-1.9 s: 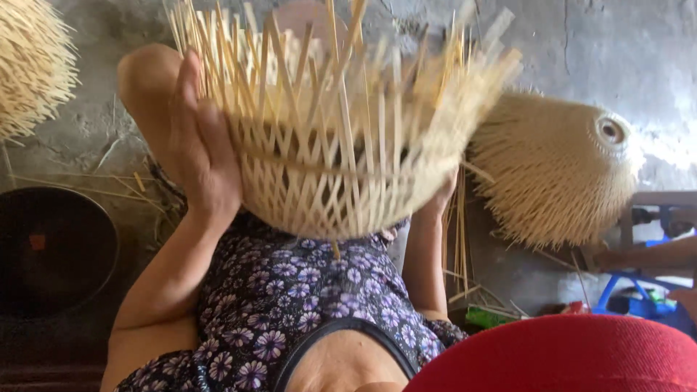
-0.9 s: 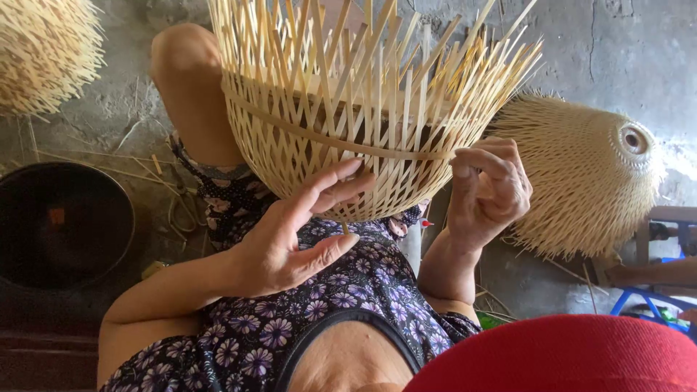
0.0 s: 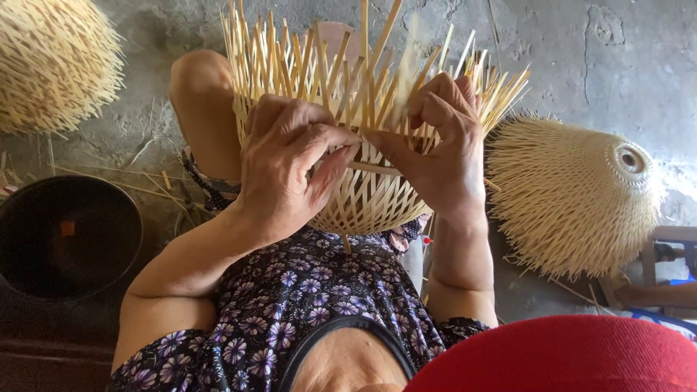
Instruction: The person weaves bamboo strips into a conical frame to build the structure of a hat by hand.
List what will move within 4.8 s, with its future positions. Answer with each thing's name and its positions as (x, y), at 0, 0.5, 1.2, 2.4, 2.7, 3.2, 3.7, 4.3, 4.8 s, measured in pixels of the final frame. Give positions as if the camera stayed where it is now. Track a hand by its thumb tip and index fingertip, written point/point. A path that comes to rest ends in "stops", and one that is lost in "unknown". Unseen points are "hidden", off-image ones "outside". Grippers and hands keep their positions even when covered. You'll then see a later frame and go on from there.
unfinished woven bamboo hat frame with band: (357, 133) (356, 132) (352, 132) (360, 130) (359, 131) (366, 133) stops
left hand: (357, 146)/(347, 137) (359, 147)/(345, 137) (374, 121)/(375, 101) (397, 144)/(395, 121) (395, 145)/(386, 123) (401, 150)/(402, 127) (409, 148)/(402, 144) (401, 153)/(400, 142) (394, 153)/(382, 140)
right hand: (363, 135)/(397, 118) (361, 134)/(384, 127) (379, 145)/(389, 130) (415, 160)/(428, 158) (420, 164)/(432, 161) (428, 136)/(445, 110) (464, 114)/(470, 116) (413, 135)/(434, 115) (414, 132)/(431, 131)

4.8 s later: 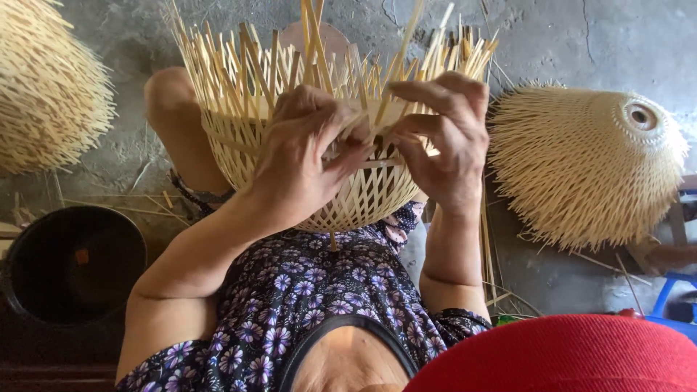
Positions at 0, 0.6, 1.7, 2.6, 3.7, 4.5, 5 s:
left hand: (368, 149)/(351, 137) (360, 152)/(344, 139) (357, 139)/(335, 128) (206, 122)/(192, 84) (322, 136)/(308, 134) (332, 128)/(321, 118) (339, 147)/(327, 139)
right hand: (381, 125)/(395, 122) (375, 127)/(383, 124) (354, 129)/(368, 125) (489, 177)/(501, 119) (336, 141)/(359, 105) (335, 132)/(349, 132) (352, 118)/(357, 120)

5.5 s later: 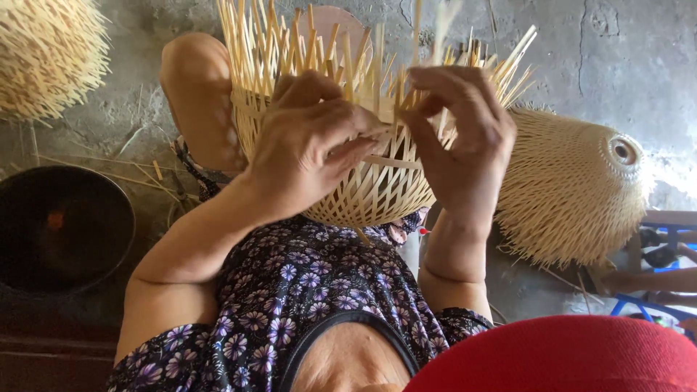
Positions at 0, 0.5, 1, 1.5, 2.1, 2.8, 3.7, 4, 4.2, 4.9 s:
left hand: (382, 145)/(368, 137) (397, 133)/(387, 106) (403, 126)/(399, 101) (422, 135)/(407, 131) (406, 133)/(389, 116) (376, 141)/(356, 140) (369, 141)/(361, 119) (367, 143)/(362, 118) (366, 138)/(355, 95) (355, 136)/(350, 100)
right hand: (405, 101)/(416, 82) (412, 125)/(420, 123) (439, 124)/(452, 116) (423, 94)/(457, 46) (422, 128)/(438, 127) (392, 107)/(412, 101) (436, 169)/(462, 128) (420, 181)/(445, 130) (419, 152)/(429, 139) (376, 140)/(382, 130)

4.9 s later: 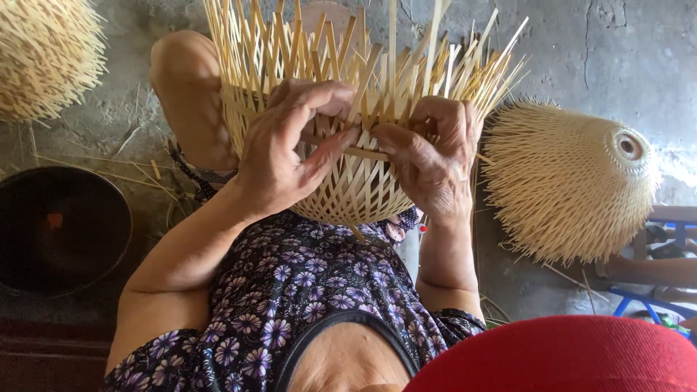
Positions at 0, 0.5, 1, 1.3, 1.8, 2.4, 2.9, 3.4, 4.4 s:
unfinished woven bamboo hat frame with band: (351, 122) (363, 119) (353, 130) (363, 124) (361, 122) (361, 124) (355, 117) (361, 123) (365, 122)
left hand: (350, 131)/(343, 92) (209, 51)/(213, 10) (216, 81)/(210, 36) (226, 64)/(217, 26) (348, 140)/(337, 138) (392, 118)/(391, 70) (369, 126)/(354, 128) (393, 125)/(394, 75) (389, 149)/(380, 143)
right hand: (371, 134)/(376, 123) (546, 142)/(541, 120) (469, 138)/(477, 115) (488, 150)/(519, 141) (403, 142)/(426, 108) (393, 124)/(422, 85) (376, 123)/(393, 90) (393, 130)/(403, 119) (394, 120)/(408, 118)

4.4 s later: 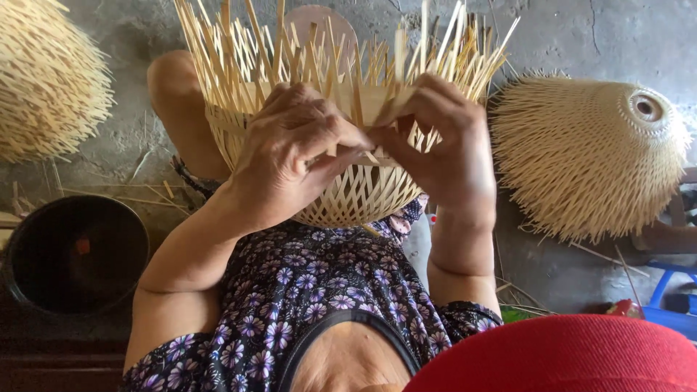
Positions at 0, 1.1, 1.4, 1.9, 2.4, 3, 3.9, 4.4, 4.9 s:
left hand: (368, 149)/(356, 145) (383, 132)/(364, 133) (384, 136)/(370, 132) (377, 140)/(366, 132) (377, 137)/(370, 148) (369, 146)/(365, 148) (360, 133)/(343, 116) (348, 113)/(336, 95) (316, 110)/(302, 109)
right hand: (366, 120)/(379, 117) (411, 109)/(424, 102) (401, 102)/(404, 90) (392, 128)/(403, 112) (364, 129)/(377, 105) (360, 122)/(374, 109) (357, 130)/(363, 116) (345, 127)/(359, 111) (324, 146)/(354, 129)

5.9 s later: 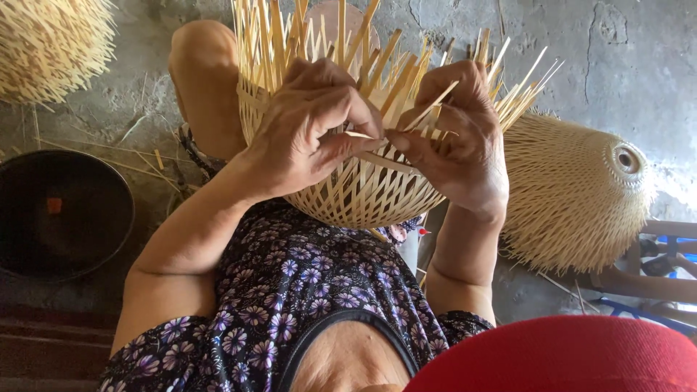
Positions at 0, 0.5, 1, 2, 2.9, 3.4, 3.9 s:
unfinished woven bamboo hat frame with band: (368, 124) (367, 123) (371, 123) (351, 128) (359, 114) (360, 117) (373, 113)
left hand: (384, 141)/(364, 134) (405, 130)/(387, 110) (233, 41)/(231, 25) (201, 89)/(190, 41) (228, 69)/(231, 29) (236, 65)/(229, 28) (259, 54)/(246, 8)
right hand: (384, 137)/(410, 135) (407, 134)/(419, 123) (592, 139)/(644, 115) (482, 122)/(479, 103) (475, 126)/(486, 110) (486, 136)/(487, 116) (458, 122)/(465, 108)

